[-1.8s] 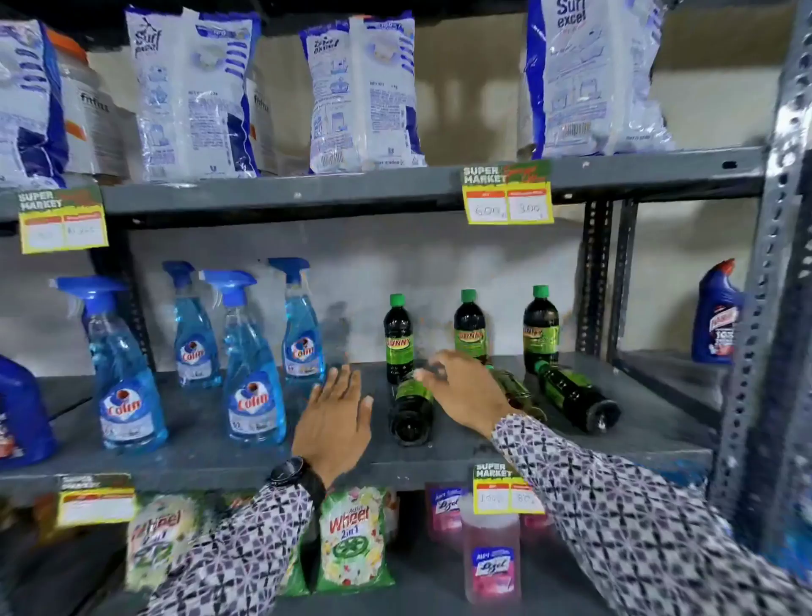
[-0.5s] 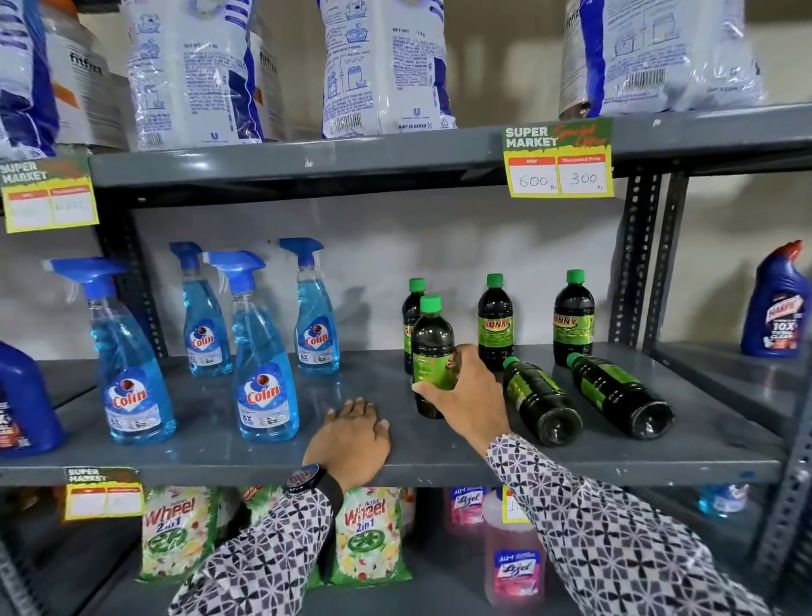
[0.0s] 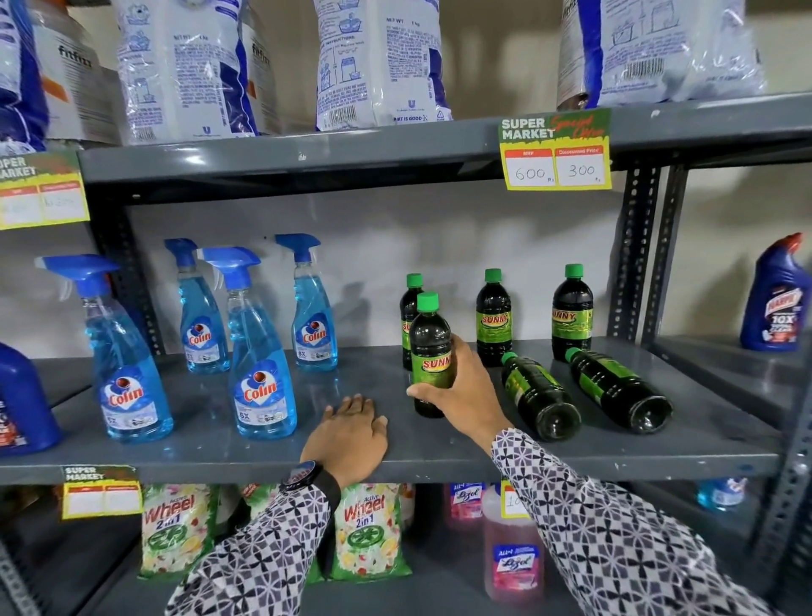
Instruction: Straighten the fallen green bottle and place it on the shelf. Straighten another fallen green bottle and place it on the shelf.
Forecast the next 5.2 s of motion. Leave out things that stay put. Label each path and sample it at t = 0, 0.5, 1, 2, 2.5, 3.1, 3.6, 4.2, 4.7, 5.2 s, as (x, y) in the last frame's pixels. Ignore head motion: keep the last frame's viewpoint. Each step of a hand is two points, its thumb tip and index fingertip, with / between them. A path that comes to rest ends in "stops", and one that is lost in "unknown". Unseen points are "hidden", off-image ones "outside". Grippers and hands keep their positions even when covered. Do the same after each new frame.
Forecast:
dark Sunny bottle with green cap: (430, 358) (433, 359) (427, 383) stops
dark Sunny bottle with green cap: (539, 395) (539, 395) (539, 395) (541, 399) (519, 347) (516, 359) (519, 361) (521, 362) (532, 376) (540, 384)
left hand: (379, 417)/(369, 398) (379, 418)/(369, 398) (378, 418)/(371, 406) (388, 415)/(382, 402) (394, 413)/(387, 400) (392, 416)/(387, 395) (394, 417)/(387, 393) (391, 416)/(386, 396) (390, 416)/(385, 396) (391, 418)/(389, 405)
right hand: (408, 390)/(439, 339) (406, 389)/(443, 337) (422, 431)/(429, 379) (503, 387)/(538, 384) (495, 362)/(533, 330) (508, 391)/(519, 348) (498, 393)/(524, 347) (504, 389)/(524, 343) (517, 416)/(537, 372) (585, 359)/(600, 339)

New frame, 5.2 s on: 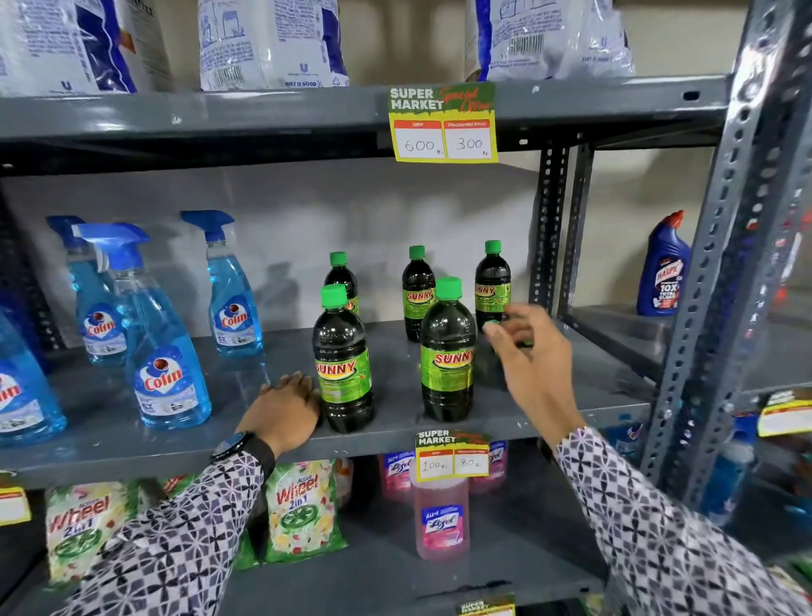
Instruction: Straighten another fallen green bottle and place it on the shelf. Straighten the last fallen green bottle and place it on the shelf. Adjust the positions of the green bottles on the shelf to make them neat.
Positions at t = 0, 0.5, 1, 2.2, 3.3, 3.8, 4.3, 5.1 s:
dark Sunny bottle with green cap: (497, 361) (522, 358) (510, 324) (510, 326) (535, 345) stops
left hand: (313, 397)/(314, 385) (315, 399)/(316, 384) (318, 398)/(317, 380) (317, 396)/(317, 379) (308, 383)/(323, 368) (314, 408)/(319, 369) (319, 417)/(315, 372) (435, 388)/(410, 343)
right hand: (489, 328)/(504, 309) (497, 347)/(524, 349) (483, 341)/(523, 318) (492, 357)/(520, 318) (540, 360)/(573, 338) (352, 406)/(374, 349) (346, 405)/(357, 360) (456, 405)/(467, 350)

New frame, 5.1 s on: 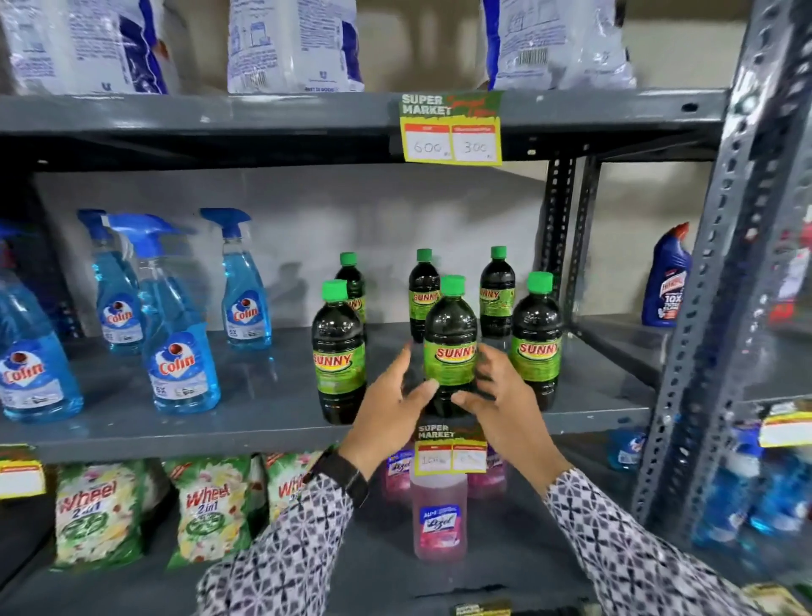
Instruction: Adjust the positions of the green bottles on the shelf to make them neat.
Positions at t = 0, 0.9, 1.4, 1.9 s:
dark Sunny bottle with green cap: (537, 344) (537, 344) (562, 343) (565, 346)
left hand: (437, 382)/(414, 339) (527, 398)/(523, 358) (566, 373)/(552, 345) (561, 391)/(541, 346)
right hand: (457, 401)/(470, 348) (556, 385)/(574, 344) (574, 387)/(578, 343) (576, 394)/(582, 345)

